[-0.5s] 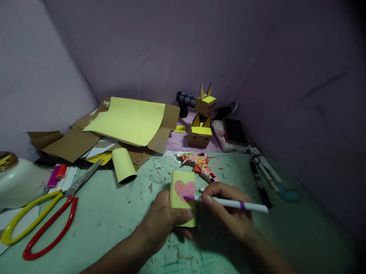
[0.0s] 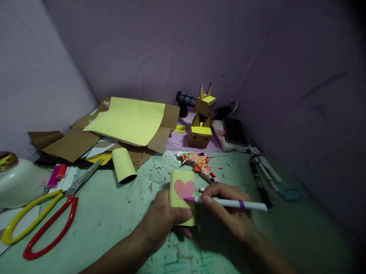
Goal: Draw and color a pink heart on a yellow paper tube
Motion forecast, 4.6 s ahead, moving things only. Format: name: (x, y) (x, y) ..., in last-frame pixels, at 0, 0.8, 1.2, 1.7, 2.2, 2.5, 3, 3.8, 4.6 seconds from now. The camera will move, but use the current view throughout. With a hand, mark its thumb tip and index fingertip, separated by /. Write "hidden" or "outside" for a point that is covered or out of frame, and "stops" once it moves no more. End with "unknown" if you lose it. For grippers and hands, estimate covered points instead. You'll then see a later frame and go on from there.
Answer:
left hand: (197, 213)/(195, 206) (195, 214)/(197, 212) (194, 215)/(195, 213) (195, 215)/(196, 213) (194, 216)/(195, 210) (194, 216)/(196, 211) (194, 220)/(197, 217) (194, 220)/(196, 214) (194, 223)/(196, 217)
right hand: (203, 195)/(202, 204) (204, 196)/(203, 206) (202, 196)/(201, 204) (206, 197)/(207, 209) (203, 196)/(201, 205) (202, 197)/(200, 204) (204, 189)/(201, 196) (203, 193)/(199, 197) (203, 196)/(201, 203)

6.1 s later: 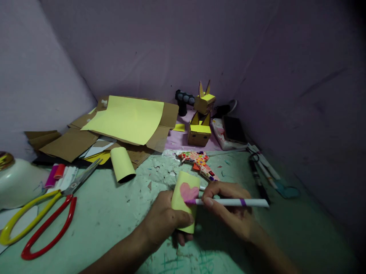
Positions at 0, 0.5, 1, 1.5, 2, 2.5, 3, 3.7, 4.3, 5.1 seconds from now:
yellow paper tube with pink heart: (185, 202) (186, 202) (184, 201) (184, 200) (185, 201) (185, 200) (181, 194) stops
white marker with pink tip and purple band: (227, 202) (226, 202) (228, 202) (227, 202) (227, 202) (230, 198) (228, 199) (223, 203) (219, 203) (219, 203)
left hand: (193, 221)/(196, 216) (192, 222)/(196, 215) (193, 219)/(195, 214) (193, 220)/(195, 212) (194, 219)/(195, 212) (194, 218)/(195, 212) (196, 206)/(192, 200) (199, 208)/(192, 201) (198, 212)/(192, 204) (199, 210)/(193, 205)
right hand: (205, 197)/(205, 207) (203, 196)/(203, 205) (205, 197)/(208, 210) (205, 198)/(206, 210) (206, 197)/(207, 210) (207, 192)/(205, 199) (205, 192)/(203, 195) (201, 195)/(196, 194) (197, 197)/(191, 196) (197, 196)/(193, 196)

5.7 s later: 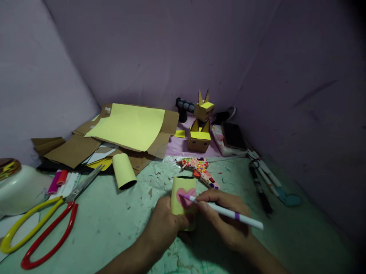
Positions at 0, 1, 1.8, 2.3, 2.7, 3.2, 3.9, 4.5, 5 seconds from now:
white marker with pink tip and purple band: (221, 210) (225, 209) (224, 207) (226, 207) stops
left hand: (201, 217)/(195, 211) (198, 216)/(194, 211) (199, 217)/(195, 208) (198, 215)/(193, 203) (197, 216)/(192, 208) stops
right hand: (200, 203)/(195, 206) (203, 200)/(199, 205) (201, 199)/(196, 201) (205, 198)/(201, 203) stops

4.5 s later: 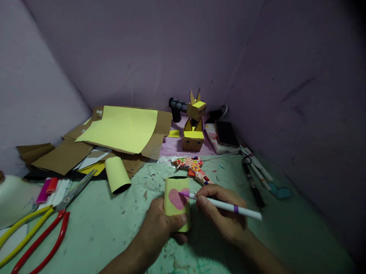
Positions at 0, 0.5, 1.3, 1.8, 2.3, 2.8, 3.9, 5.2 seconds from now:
right hand: (199, 196)/(196, 203) (199, 196)/(196, 204) (197, 197)/(194, 202) (203, 194)/(201, 202) (198, 196)/(194, 203) (199, 197)/(196, 203) (200, 196)/(197, 203) (204, 192)/(201, 198)

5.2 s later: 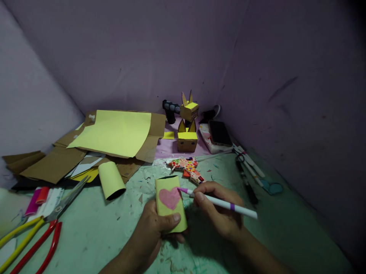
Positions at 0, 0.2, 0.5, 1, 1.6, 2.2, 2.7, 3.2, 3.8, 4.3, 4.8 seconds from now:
white marker with pink tip and purple band: (218, 202) (221, 203) (218, 203) (219, 201) (224, 202) (221, 201) (220, 202) (217, 204) (213, 204) (209, 208) (210, 210)
right hand: (198, 193)/(195, 199) (200, 194)/(198, 201) (198, 195)/(195, 202) (197, 193)/(194, 200) (202, 191)/(200, 200) (200, 192)/(198, 201) (198, 194)/(196, 201) (196, 197)/(193, 203) (193, 196)/(189, 201) (190, 201)/(186, 205) (191, 202)/(188, 209)

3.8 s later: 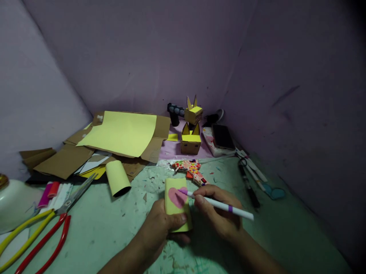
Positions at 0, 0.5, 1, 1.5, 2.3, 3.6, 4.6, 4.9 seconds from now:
yellow paper tube with pink heart: (178, 205) (177, 205) (177, 205) (177, 204) (174, 200) stops
left hand: (192, 216)/(189, 203) (192, 216)/(190, 204) (190, 216)/(188, 207) (191, 216)/(189, 204) (187, 210)/(183, 200) (188, 210)/(185, 203) (186, 207)/(179, 199) (186, 207)/(182, 199)
right hand: (197, 196)/(193, 200) (194, 200)/(190, 203) (195, 201)/(192, 207) (193, 201)/(190, 206) (202, 194)/(197, 200) (200, 197)/(198, 205) (197, 201)/(195, 209) (198, 199)/(196, 205)

